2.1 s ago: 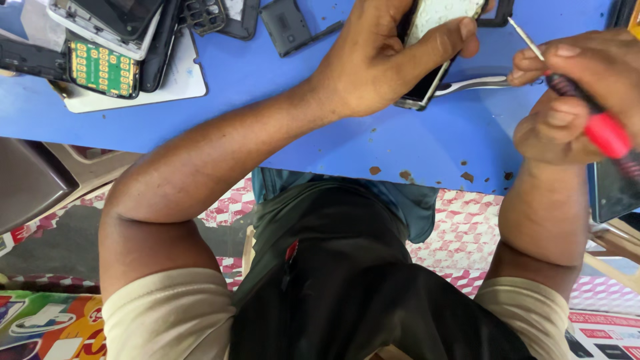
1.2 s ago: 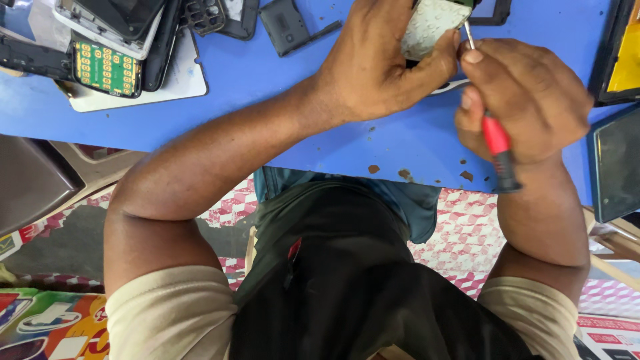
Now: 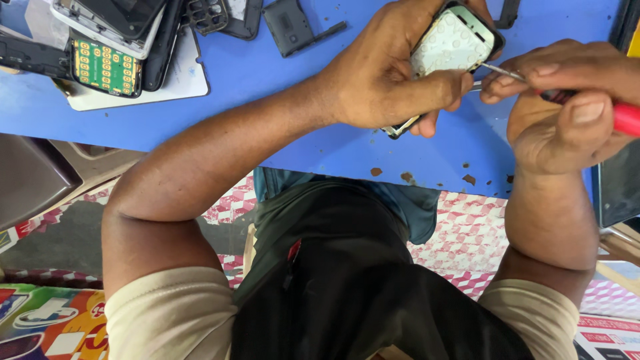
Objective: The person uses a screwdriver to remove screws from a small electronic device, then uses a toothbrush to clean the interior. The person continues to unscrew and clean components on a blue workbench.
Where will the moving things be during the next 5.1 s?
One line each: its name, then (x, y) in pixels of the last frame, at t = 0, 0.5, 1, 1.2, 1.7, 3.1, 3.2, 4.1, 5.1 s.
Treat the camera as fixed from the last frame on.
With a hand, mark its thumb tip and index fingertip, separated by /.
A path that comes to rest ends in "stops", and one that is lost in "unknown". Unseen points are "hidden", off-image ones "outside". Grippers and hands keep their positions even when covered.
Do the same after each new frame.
red and black screwdriver: (595, 108) (591, 119) (588, 138) (585, 135) (576, 158) (542, 126) (543, 131) (556, 138) outside
opened phone body with white keypad membrane: (445, 60) (439, 59) (436, 72) (436, 73) (442, 63) (403, 64) (407, 68) (459, 46) (498, 57)
left hand: (463, 76)/(490, 24) (458, 74)/(477, 27) (440, 55)/(467, 46) (445, 56)/(469, 43) (461, 82)/(488, 24) (404, 69)/(433, 35) (413, 73)/(440, 39) (462, 58)/outside (512, 88)/outside
right hand: (594, 101)/(553, 66) (575, 108)/(541, 75) (565, 119)/(538, 89) (567, 122)/(538, 88) (539, 153)/(532, 112) (518, 122)/(502, 85) (521, 127)/(505, 89) (530, 106)/(534, 79) outside/(604, 63)

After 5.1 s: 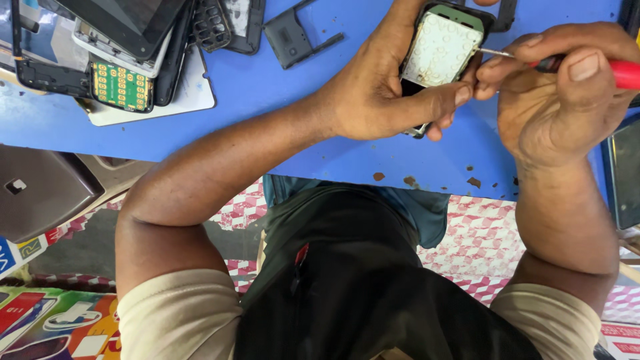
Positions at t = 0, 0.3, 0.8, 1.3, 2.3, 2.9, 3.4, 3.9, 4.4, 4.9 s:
red and black screwdriver: (595, 70) (587, 76) (575, 82) (563, 80) (497, 68) (491, 81) (505, 78) (524, 93) (522, 96) (551, 81)
opened phone body with white keypad membrane: (438, 62) (429, 61) (412, 56) (404, 51) (401, 57) (408, 56) (420, 73) (424, 18) (427, 6) (420, 17)
left hand: (452, 90)/outside (441, 85)/(461, 1) (425, 77)/(445, 12) (413, 82)/(435, 17) (395, 76)/(406, 3) (408, 67)/(419, 25) (403, 58)/(432, 22) (422, 2)/outside (428, 6)/outside (448, 34)/outside
right hand: (591, 66)/(548, 64) (577, 68)/(528, 71) (561, 73)/(516, 64) (550, 75)/(506, 60) (446, 54)/(468, 26) (444, 68)/(466, 46) (462, 64)/(483, 35) (499, 66)/(511, 36) (491, 61)/(495, 38) (522, 55)/(519, 45)

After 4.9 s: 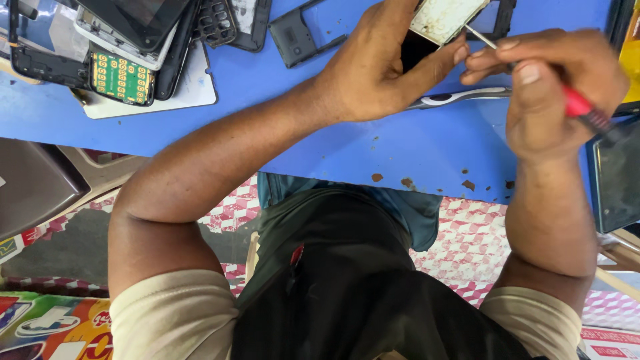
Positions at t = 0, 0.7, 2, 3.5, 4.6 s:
red and black screwdriver: (560, 90) (561, 102) (571, 54) (565, 49) (529, 85)
opened phone body with white keypad membrane: (440, 24) (447, 43) (445, 94) (438, 85) (443, 77)
left hand: (466, 42)/outside (452, 66)/(452, 6) (437, 117)/(470, 79) (431, 109)/(465, 50) (449, 112)/(462, 58)
right hand: (534, 65)/(529, 55) (524, 77)/(555, 55) (554, 65)/(521, 85) (577, 58)/(530, 63) (473, 76)/(490, 61)

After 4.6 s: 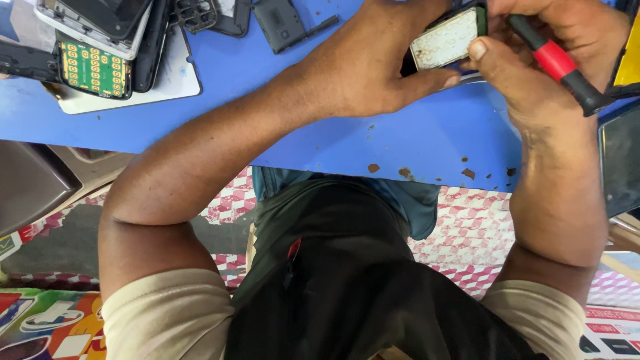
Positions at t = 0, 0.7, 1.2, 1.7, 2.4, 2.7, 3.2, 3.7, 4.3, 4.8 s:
red and black screwdriver: (540, 46) (537, 53) (545, 64) (555, 45) (571, 40) (584, 45) outside (571, 83) (603, 14) (576, 3)
opened phone body with white keypad membrane: (440, 42) (449, 28) (468, 27) (458, 27) (457, 19) (459, 28) outside (456, 6) (447, 11) (442, 20)
left hand: (448, 82)/(462, 16) (468, 53)/(460, 23) (458, 50)/(464, 21) (445, 20)/(449, 27) (467, 44)/(472, 22) (482, 35)/(484, 32) (479, 3)/outside (467, 5)/outside (461, 3)/(466, 13) (458, 47)/outside
right hand: (474, 39)/(495, 20) (479, 38)/(497, 16) (495, 46)/(514, 22) (508, 36)/(509, 5) (513, 27)/(511, 9) (543, 22)/outside (627, 55)/outside (540, 58)/(564, 27) (582, 5)/(555, 12) outside/(530, 35)

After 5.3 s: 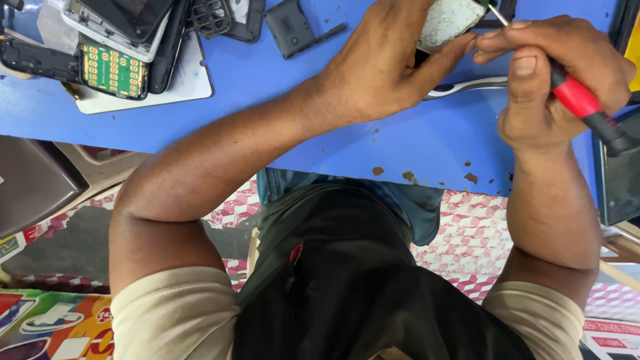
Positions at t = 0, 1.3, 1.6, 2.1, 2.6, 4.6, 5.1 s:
red and black screwdriver: (561, 82) (553, 47) (542, 32) (545, 62) (484, 81) (602, 87) (556, 132)
opened phone body with white keypad membrane: (446, 26) (437, 86) (430, 88) (431, 83) (429, 45) (465, 43) (468, 62)
left hand: (457, 47)/outside (442, 106)/(458, 53) (437, 110)/(454, 43) (423, 102)/(447, 40) (418, 68)/(431, 14) (423, 86)/(408, 37) (436, 108)/(452, 37)
right hand: (532, 58)/(528, 36) (520, 48)/(490, 69) (524, 36)/(487, 67) (532, 64)/(496, 66) (448, 68)/(459, 40) (559, 46)/(578, 33) (469, 107)/(544, 94)

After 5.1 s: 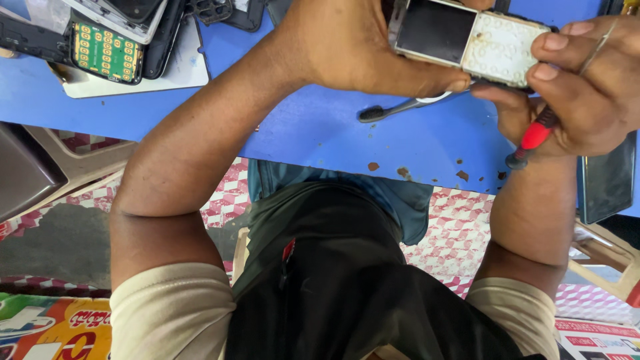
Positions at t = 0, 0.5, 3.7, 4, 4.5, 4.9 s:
red and black screwdriver: (552, 112) (535, 120) (600, 62) (583, 81) (577, 71) (556, 67)
opened phone body with white keypad membrane: (472, 42) (462, 76) hidden (476, 39) (476, 60) (481, 28)
black phone front cover with keypad grid: (500, 6) (500, 6) (479, 88) (487, 70) (495, 53) (490, 15)
left hand: (441, 85)/(460, 13) (447, 84)/(464, 68) unknown
right hand: (468, 91)/(541, 75) (461, 106)/(521, 82) (513, 63)/(576, 15) (488, 62)/(557, 25) (501, 41)/(553, 7) (498, 36)/(526, 5)

